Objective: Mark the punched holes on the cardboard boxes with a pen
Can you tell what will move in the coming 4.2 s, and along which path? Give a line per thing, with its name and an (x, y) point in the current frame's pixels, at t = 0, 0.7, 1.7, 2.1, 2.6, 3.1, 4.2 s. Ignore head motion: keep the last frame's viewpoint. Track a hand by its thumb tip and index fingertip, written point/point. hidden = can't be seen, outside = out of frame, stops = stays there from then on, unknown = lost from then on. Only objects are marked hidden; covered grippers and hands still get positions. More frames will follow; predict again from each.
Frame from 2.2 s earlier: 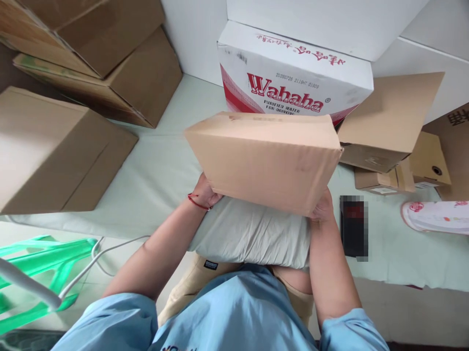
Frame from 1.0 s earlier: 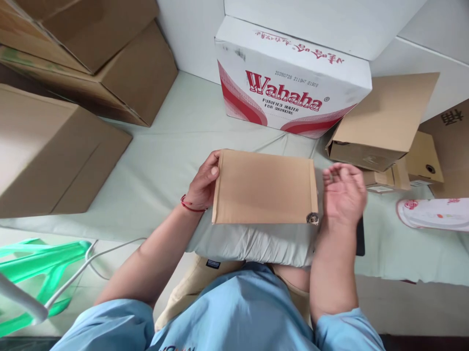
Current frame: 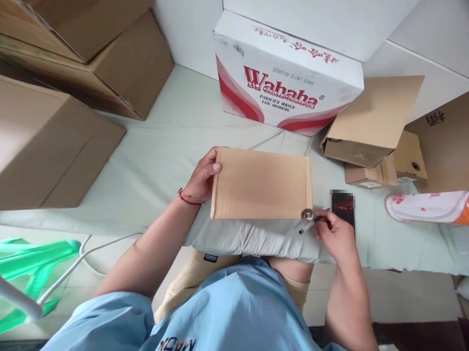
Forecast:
black and clear pen: (308, 225) (309, 227) (348, 245) (343, 245) (343, 244) (353, 246) (349, 248)
right hand: (318, 220)/(312, 215) (317, 227)/(312, 220) (322, 233)/(322, 226) (317, 232)/(317, 224) (317, 235)/(317, 225) (326, 230)/(326, 224) (322, 236)/(320, 229)

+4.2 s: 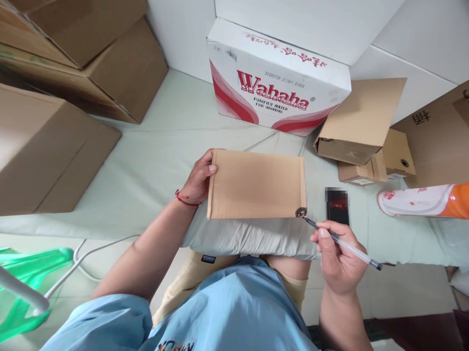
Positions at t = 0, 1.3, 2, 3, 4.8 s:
black and clear pen: (342, 243) (291, 219) stops
black smartphone: (337, 208) (337, 211) (331, 227) (311, 240) (342, 241)
right hand: (316, 232)/(314, 225) (319, 219)/(341, 207) (319, 236)/(339, 231) (288, 252)/(325, 236) (304, 222)/(298, 221)

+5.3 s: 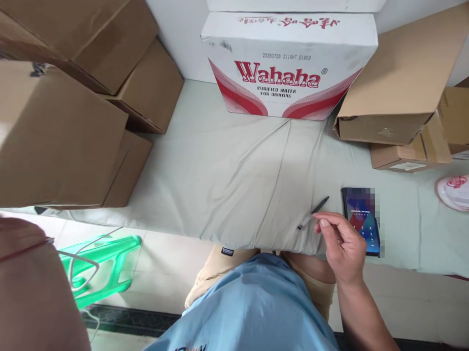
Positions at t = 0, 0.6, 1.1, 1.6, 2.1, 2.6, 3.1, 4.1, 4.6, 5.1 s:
small taped cardboard box with a corner hole: (399, 83) (399, 83) (397, 78) (366, 126) (325, 188) (289, 202) (304, 212) (276, 273) (293, 261) (345, 314)
right hand: (321, 222)/(314, 219) (392, 132)/(363, 143) (395, 105)/(376, 106) unknown

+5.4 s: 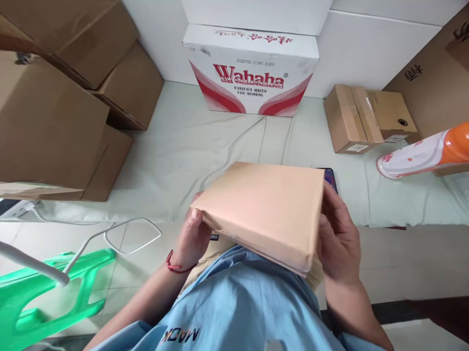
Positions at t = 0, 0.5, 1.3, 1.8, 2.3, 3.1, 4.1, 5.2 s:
small taped cardboard box with a corner hole: (262, 214) (250, 214) (237, 203) (219, 175) (219, 171) (228, 162) (233, 159) (277, 122)
black and clear pen: (289, 191) (289, 191) (289, 191) (289, 191) (258, 195) (322, 212) (282, 189) (343, 158)
left hand: (193, 206)/(214, 196) (186, 225)/(191, 200) (212, 207)/(201, 182) (245, 242)/(241, 203) (241, 215)/(240, 188) (264, 205)/(252, 186) (250, 199)/(224, 161) (286, 99)/(292, 103)
right hand: (318, 215)/(323, 187) (301, 213)/(290, 195) (283, 229)/(280, 202) (278, 205)/(266, 198) (262, 199)/(254, 191) (304, 206)/(310, 207) (269, 185)/(268, 173) (358, 134)/(327, 127)

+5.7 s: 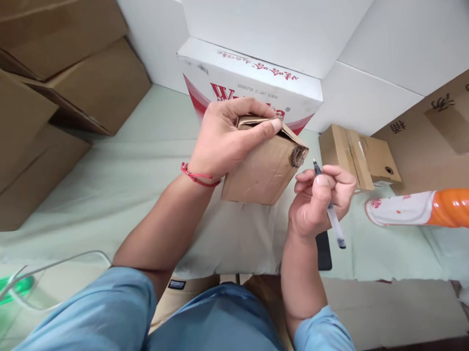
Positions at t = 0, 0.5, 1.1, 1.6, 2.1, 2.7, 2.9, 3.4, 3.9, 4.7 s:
small taped cardboard box with a corner hole: (264, 164) (249, 158) (249, 160) stops
black and clear pen: (330, 205) (320, 192) (319, 195) (319, 192) (321, 189) (322, 197) (320, 197) (315, 206) (309, 208) (291, 225)
left hand: (287, 124)/(277, 124) (270, 112)/(264, 118) (268, 112)/(266, 118) (267, 113)/(264, 119) (266, 112)/(264, 119) (265, 113)/(263, 120) (266, 112)/(262, 121) (265, 112)/(263, 120) (265, 113)/(263, 119) (262, 114)/(260, 120)
right hand: (318, 177)/(323, 172) (296, 158)/(299, 162) (289, 159)/(288, 163) (295, 158)/(297, 159) (293, 149)/(293, 154) (300, 152)/(305, 157) (296, 156)/(298, 161) (293, 165)/(292, 169) (285, 164)/(288, 168) (289, 201)/(290, 198)

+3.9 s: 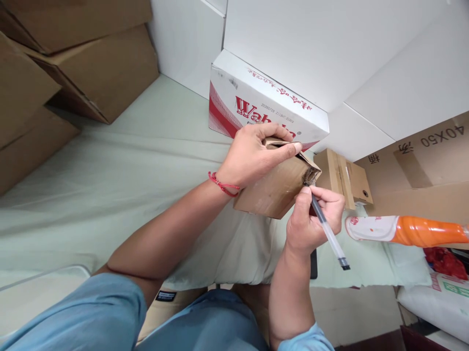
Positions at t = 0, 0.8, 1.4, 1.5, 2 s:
black and clear pen: (328, 229) (293, 238) (273, 235) stops
black smartphone: (314, 265) (314, 265) (307, 248) stops
left hand: (301, 146)/(295, 148) (299, 146)/(291, 148) (298, 147)/(290, 147) (300, 148)/(293, 149) (300, 179)/(303, 170)
right hand: (307, 188)/(308, 192) (294, 216)/(292, 212) (304, 251)/(320, 245) (302, 252)/(318, 246) (297, 249)/(314, 246)

